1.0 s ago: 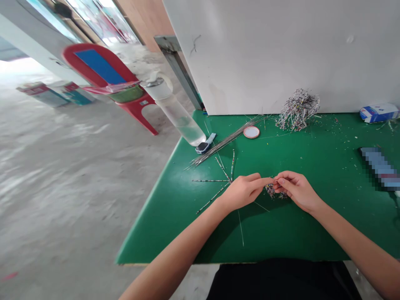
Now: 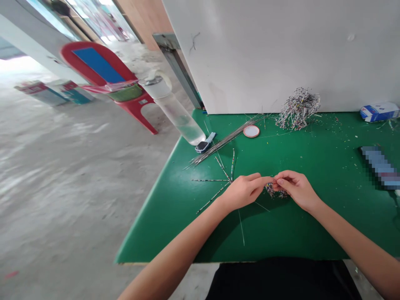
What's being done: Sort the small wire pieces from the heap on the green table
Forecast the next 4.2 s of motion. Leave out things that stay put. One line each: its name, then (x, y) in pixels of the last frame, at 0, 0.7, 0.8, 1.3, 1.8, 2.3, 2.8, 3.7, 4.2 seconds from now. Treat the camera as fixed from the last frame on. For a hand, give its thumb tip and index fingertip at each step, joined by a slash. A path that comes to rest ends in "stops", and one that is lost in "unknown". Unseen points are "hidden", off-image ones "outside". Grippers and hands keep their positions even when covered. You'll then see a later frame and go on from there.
left hand: (261, 183)/(272, 180) (260, 183)/(272, 180) (260, 183)/(272, 181) (261, 183)/(270, 182) (260, 184)/(273, 181) (260, 184)/(273, 182) (260, 184)/(273, 182) (261, 184)/(271, 183) (261, 184)/(265, 188)
right hand: (277, 180)/(274, 181) (283, 172)/(281, 173) (280, 176)/(280, 174) (282, 174)/(280, 173) (279, 179)/(281, 176) (277, 181)/(280, 179) stops

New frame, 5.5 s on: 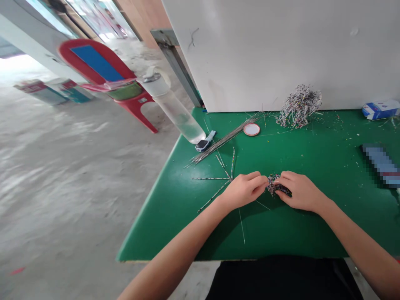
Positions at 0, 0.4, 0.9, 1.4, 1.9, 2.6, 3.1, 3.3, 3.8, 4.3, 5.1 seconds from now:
left hand: (264, 182)/(265, 184) (263, 182)/(268, 183) (260, 182)/(264, 186) (261, 183)/(265, 186) (261, 184)/(268, 185) (260, 184)/(277, 180) (261, 185)/(277, 181) (261, 184)/(277, 181) (260, 184)/(276, 180) (261, 184)/(276, 180) (263, 183)/(272, 178)
right hand: (279, 190)/(274, 188) (278, 187)/(276, 190) (280, 182)/(280, 186) (279, 185)/(278, 187) (279, 184)/(278, 187) (281, 185)/(281, 190) (281, 186)/(283, 191) (281, 186)/(282, 191) (280, 184)/(279, 186) (279, 184)/(280, 185) (277, 182)/(273, 183)

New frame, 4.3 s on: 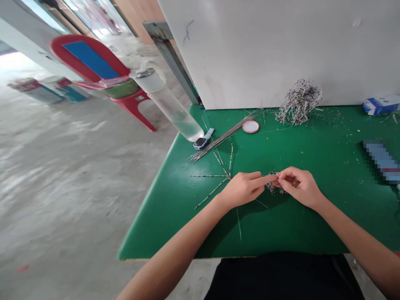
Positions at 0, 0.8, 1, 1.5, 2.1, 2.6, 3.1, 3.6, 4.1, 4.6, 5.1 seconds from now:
left hand: (260, 181)/(276, 177) (263, 181)/(271, 176) (261, 181)/(275, 177) (263, 181)/(269, 182) (262, 182)/(267, 184) (262, 182)/(267, 184) (264, 182)/(269, 181) (265, 183)/(265, 187) (264, 181)/(269, 183) stops
right hand: (279, 181)/(279, 183) (277, 179)/(272, 181) (278, 178)/(273, 180) (279, 182)/(276, 180) (277, 183)/(276, 182) (278, 182)/(276, 182) (274, 186)/(269, 181) (275, 183)/(277, 192) (278, 180)/(280, 189) (273, 188)/(272, 188) (273, 186)/(273, 189)

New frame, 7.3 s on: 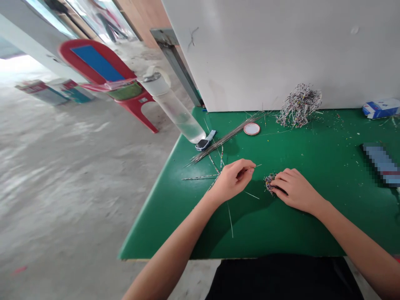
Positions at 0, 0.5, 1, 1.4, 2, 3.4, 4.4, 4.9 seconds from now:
star-shaped wire frame with threaded pieces: (221, 175) (227, 178) (230, 180) stops
left hand: (250, 170)/(255, 169) (264, 181)/(268, 181) stops
right hand: (273, 188)/(271, 189) (278, 174)/(277, 178) (276, 178)/(274, 182) (277, 178)/(274, 180) (277, 178)/(274, 180) (276, 181)/(276, 180) stops

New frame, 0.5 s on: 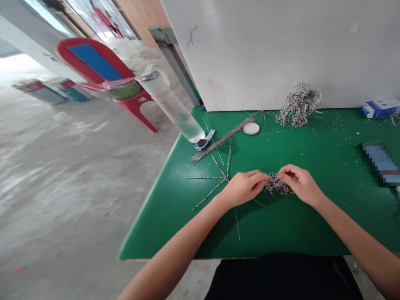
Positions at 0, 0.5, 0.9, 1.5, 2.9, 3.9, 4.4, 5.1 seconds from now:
right hand: (278, 174)/(277, 178) (276, 178)/(274, 182) stops

